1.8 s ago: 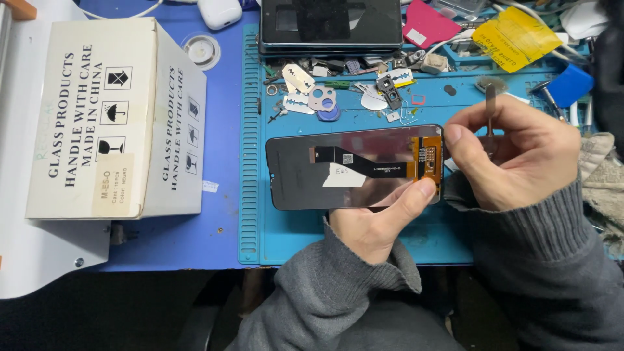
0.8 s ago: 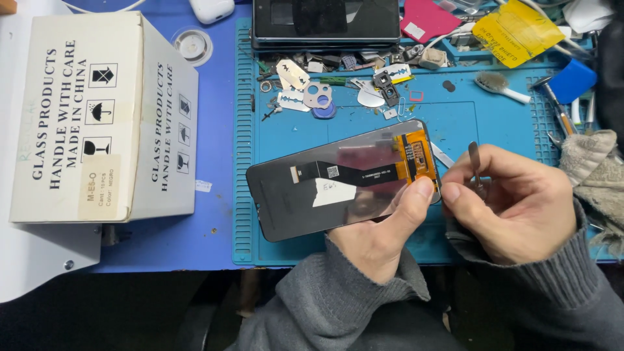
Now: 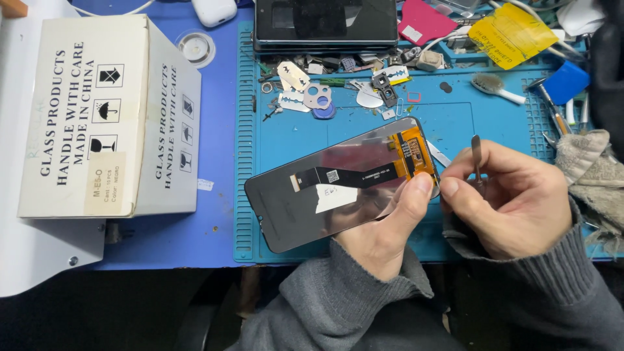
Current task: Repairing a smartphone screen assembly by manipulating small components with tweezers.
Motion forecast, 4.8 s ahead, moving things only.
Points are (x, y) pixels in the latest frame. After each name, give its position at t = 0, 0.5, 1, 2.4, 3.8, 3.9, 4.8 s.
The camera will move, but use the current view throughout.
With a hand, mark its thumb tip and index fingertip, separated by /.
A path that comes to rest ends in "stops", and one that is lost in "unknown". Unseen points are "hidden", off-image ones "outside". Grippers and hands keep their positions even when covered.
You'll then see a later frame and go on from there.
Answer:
smartphone screen assembly with orange flex cable: (341, 184) (346, 187) (352, 182) (350, 174) (348, 180) (349, 179) (348, 169)
metal tweezers: (479, 173) (478, 164) (478, 156) (461, 163) (465, 158) (461, 163) (479, 175)
left hand: (424, 174)/(412, 159) (426, 174)/(412, 158) (428, 180)/(414, 155) (426, 172)/(422, 154) (419, 179)/(405, 151) (422, 178)/(402, 150) (421, 168)/(400, 142)
right hand: (446, 177)/(447, 184) (446, 169)/(449, 178) (444, 160)/(447, 170) (452, 167)/(456, 173) (443, 164)/(450, 177) (445, 166)/(449, 175) (455, 169)/(461, 179)

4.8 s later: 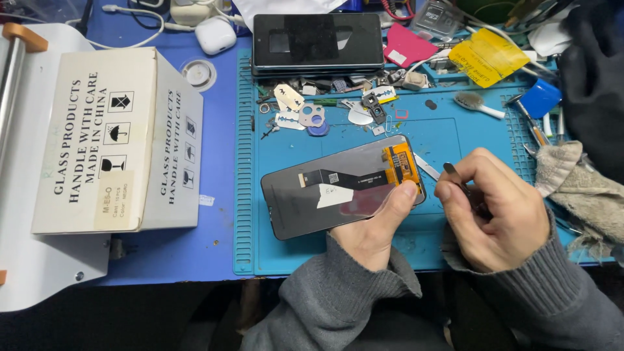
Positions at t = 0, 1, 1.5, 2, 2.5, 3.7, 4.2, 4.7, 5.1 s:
metal tweezers: (466, 190) (457, 177) (439, 180) (469, 187) (459, 184) (459, 170) (456, 178) (454, 170) (453, 169)
left hand: (411, 185)/(392, 160) (413, 188)/(393, 166) (409, 188)/(393, 166) (409, 189)/(397, 166) (411, 190)/(395, 167) (413, 192)/(410, 168) (409, 186)/(398, 169) (411, 189)/(411, 168) (409, 192)/(407, 170)
right hand: (444, 185)/(450, 194) (428, 176)/(438, 186) (432, 179)/(429, 179) (437, 190)/(438, 168) (429, 184)/(430, 187) (426, 172)/(432, 181) (425, 180)/(429, 188) (423, 172)/(428, 180) (423, 172)/(426, 180)

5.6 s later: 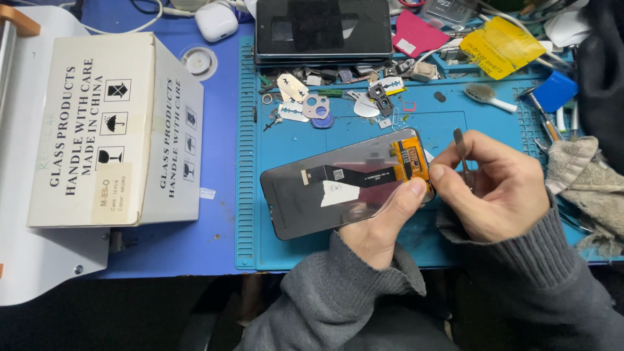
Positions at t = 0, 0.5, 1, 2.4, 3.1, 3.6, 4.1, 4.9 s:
metal tweezers: (465, 164) (480, 167) (460, 155) (479, 168) (458, 168) (472, 190) (497, 182) hidden
left hand: (419, 181)/(418, 161) (420, 182)/(411, 159) (426, 184)/(421, 170) (423, 185)/(402, 160) (422, 186)/(402, 160) (422, 185)/(394, 158) (424, 187)/(398, 153) (426, 187)/(403, 161)
right hand: (435, 165)/(436, 170) (441, 171)/(437, 158) (441, 167)/(446, 177) (457, 168)/(443, 164) (444, 165)/(447, 168) (462, 168)/(453, 175) (460, 159)/(459, 159) (448, 161)/(445, 163)

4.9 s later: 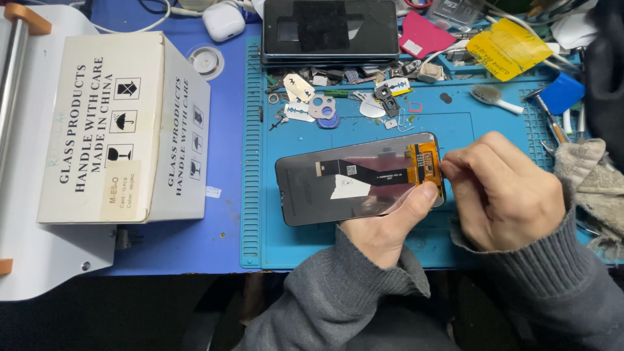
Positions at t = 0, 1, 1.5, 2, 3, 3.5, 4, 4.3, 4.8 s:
metal tweezers: hidden (486, 177) (481, 166) (480, 157) (472, 160) (476, 160) (487, 164) (486, 161) (468, 191)
left hand: (431, 186)/(408, 161) (426, 187)/(398, 158) (427, 184)/(413, 156) (429, 184)/(425, 154) (425, 184)/(420, 155) (427, 181)/(429, 154) (428, 185)/(421, 157) (430, 186)/(421, 158) (430, 188)/(438, 159)
right hand: (453, 161)/(450, 163) (447, 181)/(448, 186) (440, 167)/(443, 175) (442, 157)/(445, 169) (437, 154)/(441, 167) (440, 157)/(444, 169) (446, 166)/(441, 152) (444, 158)/(444, 160) (452, 160)/(456, 164)

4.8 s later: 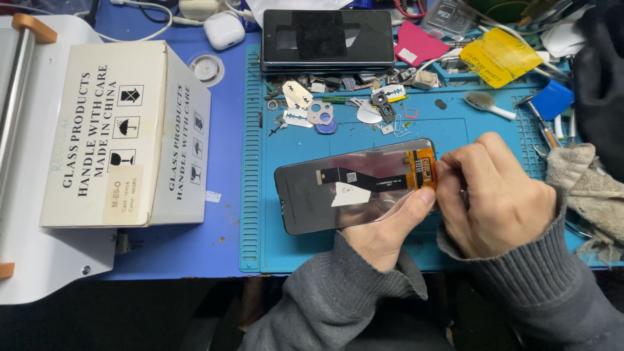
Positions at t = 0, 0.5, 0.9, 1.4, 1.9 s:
metal tweezers: (465, 195) (469, 194) (480, 173) (479, 171) (474, 187)
left hand: (428, 192)/(435, 164) (430, 193)/(414, 171) (429, 191)/(410, 171) (433, 190)/(426, 164) (430, 195)/(419, 164)
right hand: (449, 164)/(453, 168) (464, 168)/(456, 168) (469, 163)/(464, 174) (436, 183)/(435, 168) (451, 161)/(451, 170)

